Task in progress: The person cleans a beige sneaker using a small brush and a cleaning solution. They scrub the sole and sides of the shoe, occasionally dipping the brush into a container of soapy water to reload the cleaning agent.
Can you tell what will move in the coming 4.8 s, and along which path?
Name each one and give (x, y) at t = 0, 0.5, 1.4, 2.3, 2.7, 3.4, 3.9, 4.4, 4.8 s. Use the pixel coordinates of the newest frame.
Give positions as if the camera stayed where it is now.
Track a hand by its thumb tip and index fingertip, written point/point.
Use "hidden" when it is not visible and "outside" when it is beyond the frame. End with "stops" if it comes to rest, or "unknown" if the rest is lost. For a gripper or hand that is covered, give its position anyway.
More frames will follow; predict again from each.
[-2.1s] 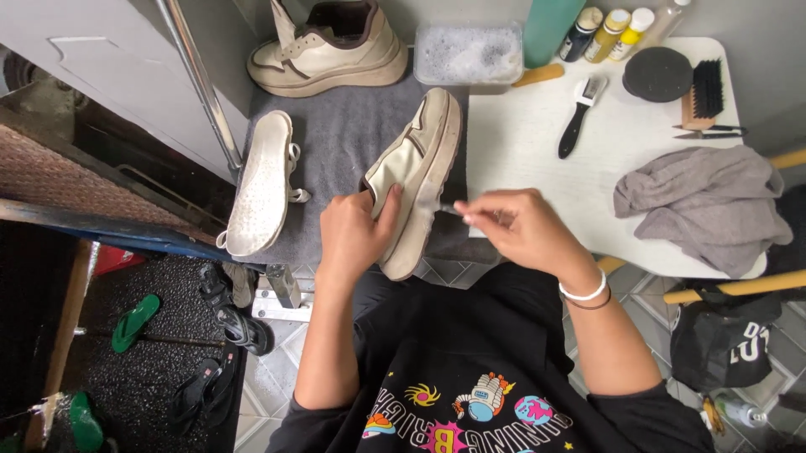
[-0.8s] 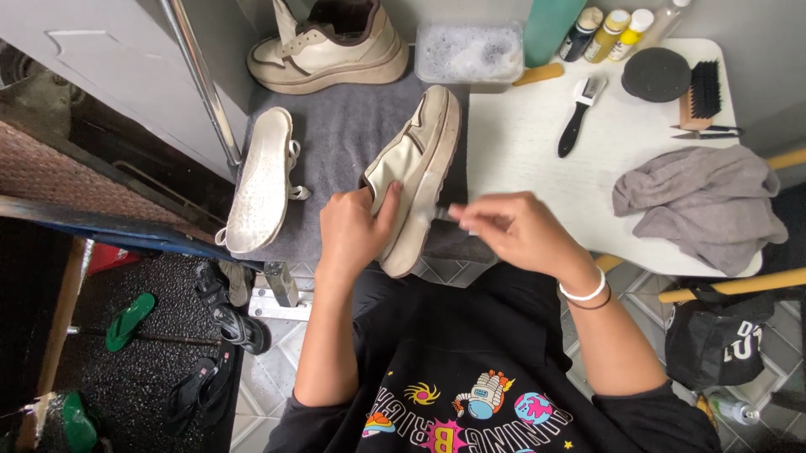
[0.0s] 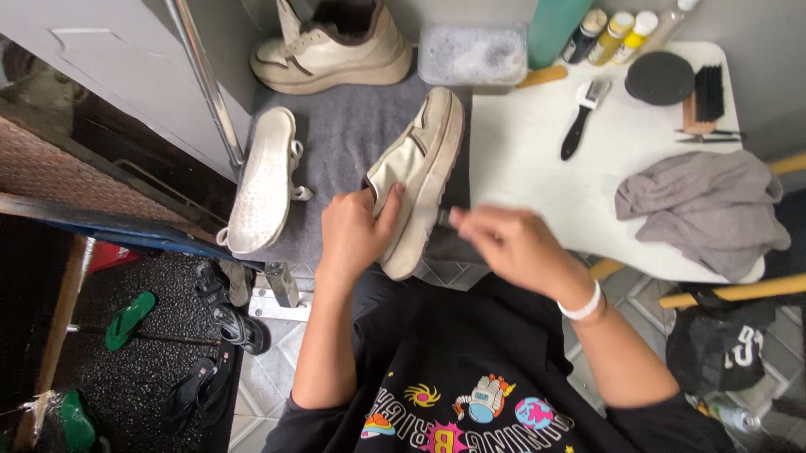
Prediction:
small toothbrush-style brush: (447, 218) (436, 239) (446, 203) (425, 261) (453, 210) (452, 199) (453, 203) (440, 246) (458, 190)
right hand: (460, 227)/(458, 235) (455, 247)/(450, 256) (465, 216)/(455, 218) (447, 263)/(444, 272) (469, 220)/(466, 230) (469, 210)/(464, 215) (476, 214)/(465, 218) (463, 252)/(457, 258) (474, 202)/(471, 205)

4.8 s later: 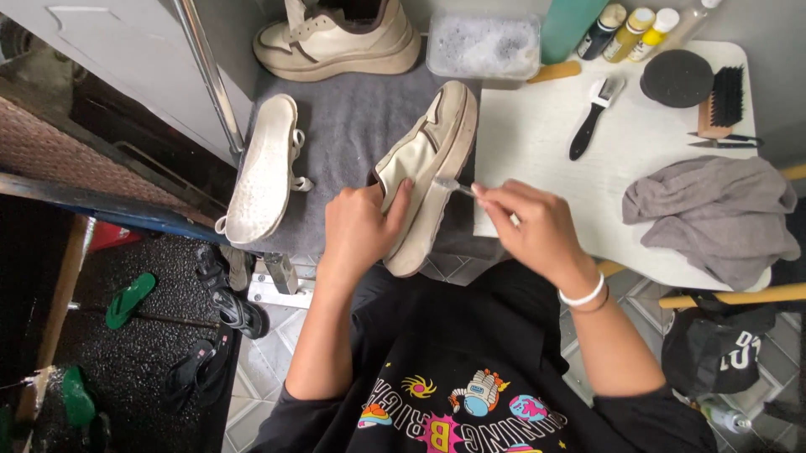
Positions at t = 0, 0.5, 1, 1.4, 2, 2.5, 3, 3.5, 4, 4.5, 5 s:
small toothbrush-style brush: (463, 189) (450, 228) (450, 217) (438, 249) (440, 239) (461, 193) (456, 192) (447, 220) (439, 242) (447, 220) (473, 184)
right hand: (479, 202)/(475, 204) (466, 234)/(462, 246) (456, 226)/(459, 238) (458, 256)/(455, 264) (455, 251)/(448, 259) (481, 192)/(487, 215) (472, 193)/(489, 224) (459, 222)/(477, 250) (455, 242)/(470, 268) (458, 219)/(477, 249) (493, 182)/(508, 219)

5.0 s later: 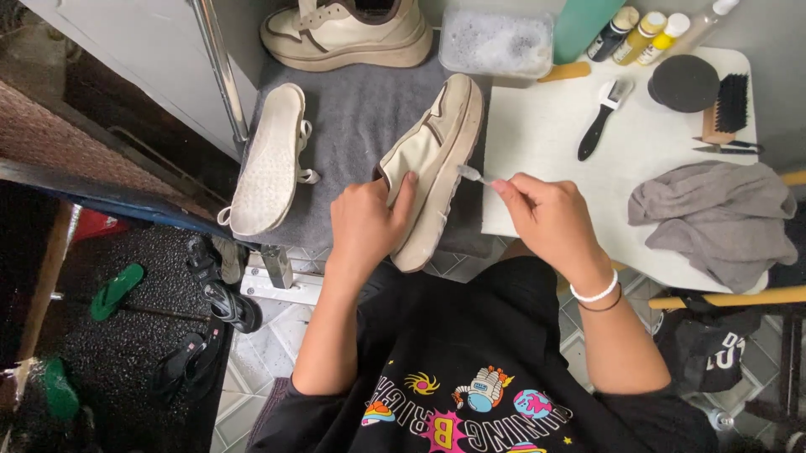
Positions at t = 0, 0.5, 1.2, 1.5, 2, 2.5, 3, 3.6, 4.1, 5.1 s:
beige sneaker: (432, 166) (432, 163) (440, 165) (441, 165) (417, 164) (412, 164) (432, 164) (434, 165) (441, 166) (458, 170)
small toothbrush-style brush: (482, 180) (460, 193) (453, 251) (444, 270) (472, 177) (442, 212) (459, 190) (468, 206) (458, 241) (480, 214)
left hand: (410, 175)/(385, 224) (408, 174)/(384, 223) (417, 180)/(389, 225) (418, 180)/(392, 225) (390, 169)/(368, 218) (383, 170)/(362, 217) (405, 170)/(382, 221) (409, 175)/(385, 225) (415, 176)/(392, 225) (445, 188)/(419, 225)
right hand: (503, 178)/(516, 216) (475, 196)/(499, 229) (469, 252)/(481, 282) (462, 274)/(475, 301) (486, 182)/(494, 221) (460, 215)/(477, 251) (479, 192)/(501, 228) (479, 209)/(500, 244) (474, 243)/(495, 277) (500, 218)/(515, 257)

